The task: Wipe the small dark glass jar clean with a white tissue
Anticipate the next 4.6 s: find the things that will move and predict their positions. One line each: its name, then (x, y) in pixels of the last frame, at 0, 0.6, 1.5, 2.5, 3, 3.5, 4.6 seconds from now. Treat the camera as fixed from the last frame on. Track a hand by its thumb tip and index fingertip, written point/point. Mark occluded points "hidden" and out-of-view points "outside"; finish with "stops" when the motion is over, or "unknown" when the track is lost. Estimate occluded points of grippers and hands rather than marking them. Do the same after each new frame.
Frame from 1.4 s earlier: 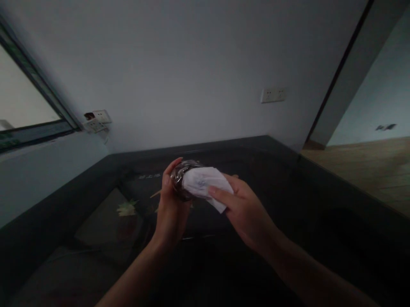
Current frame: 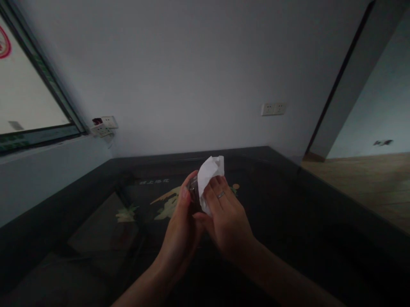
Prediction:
small dark glass jar: (195, 190) (194, 192) (198, 192) (182, 187) (179, 183) (200, 206) hidden
white tissue: (210, 175) (211, 179) (216, 178) (210, 190) (198, 200) (209, 182) (200, 188)
left hand: (186, 185)/(196, 174) (178, 180)/(188, 169) (180, 177)/(196, 171) (161, 172)/(183, 164) (161, 175)/(186, 167) (185, 196)/(197, 181) (186, 190)/(195, 178)
right hand: (196, 207)/(198, 183) (221, 197)/(205, 187) (225, 196)/(205, 186) (219, 215)/(198, 199) (207, 230)/(188, 218) (212, 209)/(198, 183) (203, 217)/(187, 197)

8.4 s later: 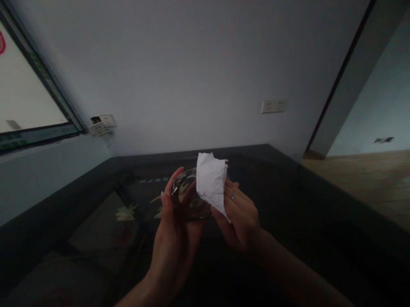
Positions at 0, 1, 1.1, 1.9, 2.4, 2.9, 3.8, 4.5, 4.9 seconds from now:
small dark glass jar: (190, 194) (195, 211) (194, 209) (185, 197) (179, 189) (172, 185) (194, 190) (189, 187) (196, 194)
white tissue: (211, 180) (202, 182) (198, 188) (200, 184) (205, 186) (198, 203) (240, 163) (205, 166) (195, 162)
left hand: (165, 188)/(180, 170) (179, 190)/(191, 175) (180, 189)/(191, 176) (185, 194)/(194, 181) (153, 185)/(171, 167) (145, 182)/(168, 165) (171, 173)/(192, 168) (169, 172)/(190, 170) (176, 184)/(190, 173)
right hand: (214, 208)/(198, 186) (205, 216)/(186, 195) (205, 218)/(183, 196) (203, 218)/(188, 200) (210, 216)/(192, 195) (202, 236)/(181, 220) (254, 155)/(242, 147) (230, 171)/(233, 162) (188, 245)/(200, 168)

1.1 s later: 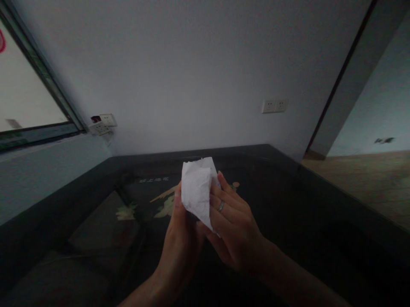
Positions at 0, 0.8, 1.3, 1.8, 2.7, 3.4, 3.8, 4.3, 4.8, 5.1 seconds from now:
small dark glass jar: (194, 209) (185, 196) (179, 188) (172, 184) (194, 190) (189, 187) (196, 194) (201, 205) (201, 216) (200, 208)
white tissue: (198, 188) (200, 183) (205, 185) (198, 202) (240, 162) (205, 165) (195, 162) (197, 168) (199, 171) (189, 162)
left hand: (180, 189)/(191, 176) (185, 194)/(194, 180) (153, 184)/(171, 167) (145, 182)/(168, 164) (171, 172)/(192, 167) (169, 172)/(190, 169) (176, 184)/(190, 173) (205, 225)/(198, 172) (204, 233)/(197, 173) (180, 195)/(187, 166)
right hand: (205, 217)/(183, 195) (203, 218)/(188, 199) (210, 215)/(192, 194) (202, 236)/(181, 219) (255, 154)/(243, 147) (230, 171)/(233, 161) (187, 244)/(201, 168) (225, 192)/(211, 178) (219, 246)/(194, 194) (213, 235)/(199, 184)

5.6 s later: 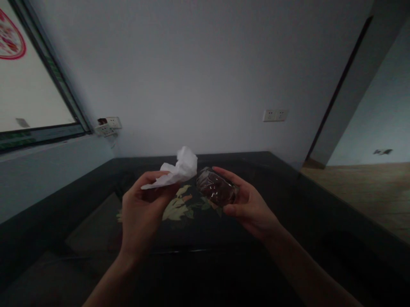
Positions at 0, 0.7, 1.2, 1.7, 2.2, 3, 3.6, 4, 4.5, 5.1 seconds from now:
small dark glass jar: (217, 188) (211, 190) (211, 190) (221, 188) (220, 192) (218, 200) (222, 195) (212, 199) (212, 191) (214, 195)
white tissue: (177, 169) (182, 168) (193, 177) (201, 175) (209, 181) (204, 180) (204, 182) (197, 179) (181, 182) (197, 180)
left hand: (180, 182)/(170, 179) (182, 188)/(196, 168) (193, 197)/(200, 177) (204, 217)/(214, 187) (212, 230)/(222, 198) (200, 218)/(218, 198) (197, 223)/(214, 200) (189, 204)/(208, 191) (180, 206)/(196, 197) (194, 213)/(206, 191)
right hand: (221, 217)/(215, 170) (214, 214)/(210, 176) (209, 212)/(206, 179) (214, 199)/(207, 180) (215, 197)/(208, 183) (204, 217)/(205, 184) (214, 205)/(206, 183) (204, 221)/(206, 182) (215, 210)/(211, 176) (211, 205)/(206, 186)

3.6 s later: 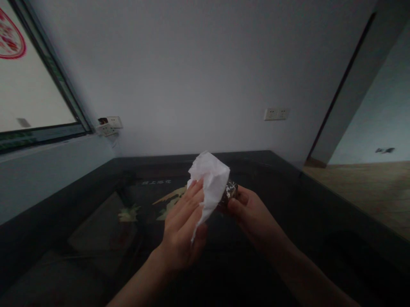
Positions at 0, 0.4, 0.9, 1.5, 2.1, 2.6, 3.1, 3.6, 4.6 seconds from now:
small dark glass jar: (228, 194) (218, 199) (217, 190) (220, 195) (213, 200) (222, 193) (215, 193) (210, 188) (211, 195)
white tissue: (211, 182) (203, 178) (186, 182) (203, 180) (199, 178) (201, 179) (189, 175) (182, 176) (194, 176)
left hand: (204, 223)/(221, 200) (196, 204)/(214, 191) (185, 206)/(201, 196) (200, 213)/(212, 191) (191, 198)/(207, 189) (197, 213)/(211, 198) (182, 191)/(200, 192) (179, 197)/(196, 199) (192, 192)/(204, 185)
right hand: (221, 205)/(211, 183) (211, 221)/(211, 181) (222, 210)/(216, 176) (217, 205)/(211, 185) (210, 216)/(210, 185) (223, 206)/(212, 179) (226, 209)/(212, 179) (224, 199)/(210, 186) (217, 198)/(207, 192)

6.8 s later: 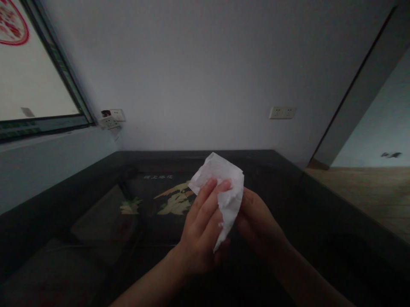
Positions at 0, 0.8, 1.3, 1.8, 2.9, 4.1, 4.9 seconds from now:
small dark glass jar: hidden (221, 185) (221, 192) (218, 185) hidden (241, 178) hidden
white tissue: (221, 183) (192, 174) (183, 186) (189, 183) (218, 179) (220, 180) (225, 179)
left hand: (228, 239)/(234, 203) (187, 190)/(207, 185) (191, 209)/(198, 186) (193, 199)/(202, 186) (218, 208)/(231, 193) (222, 216)/(235, 189) (222, 216)/(241, 190)
right hand: (230, 190)/(219, 182) (236, 188)/(219, 182) (240, 202)/(221, 177) (230, 192)/(226, 176) (226, 191)/(219, 187) (244, 181)/(223, 178) (231, 188)/(222, 181)

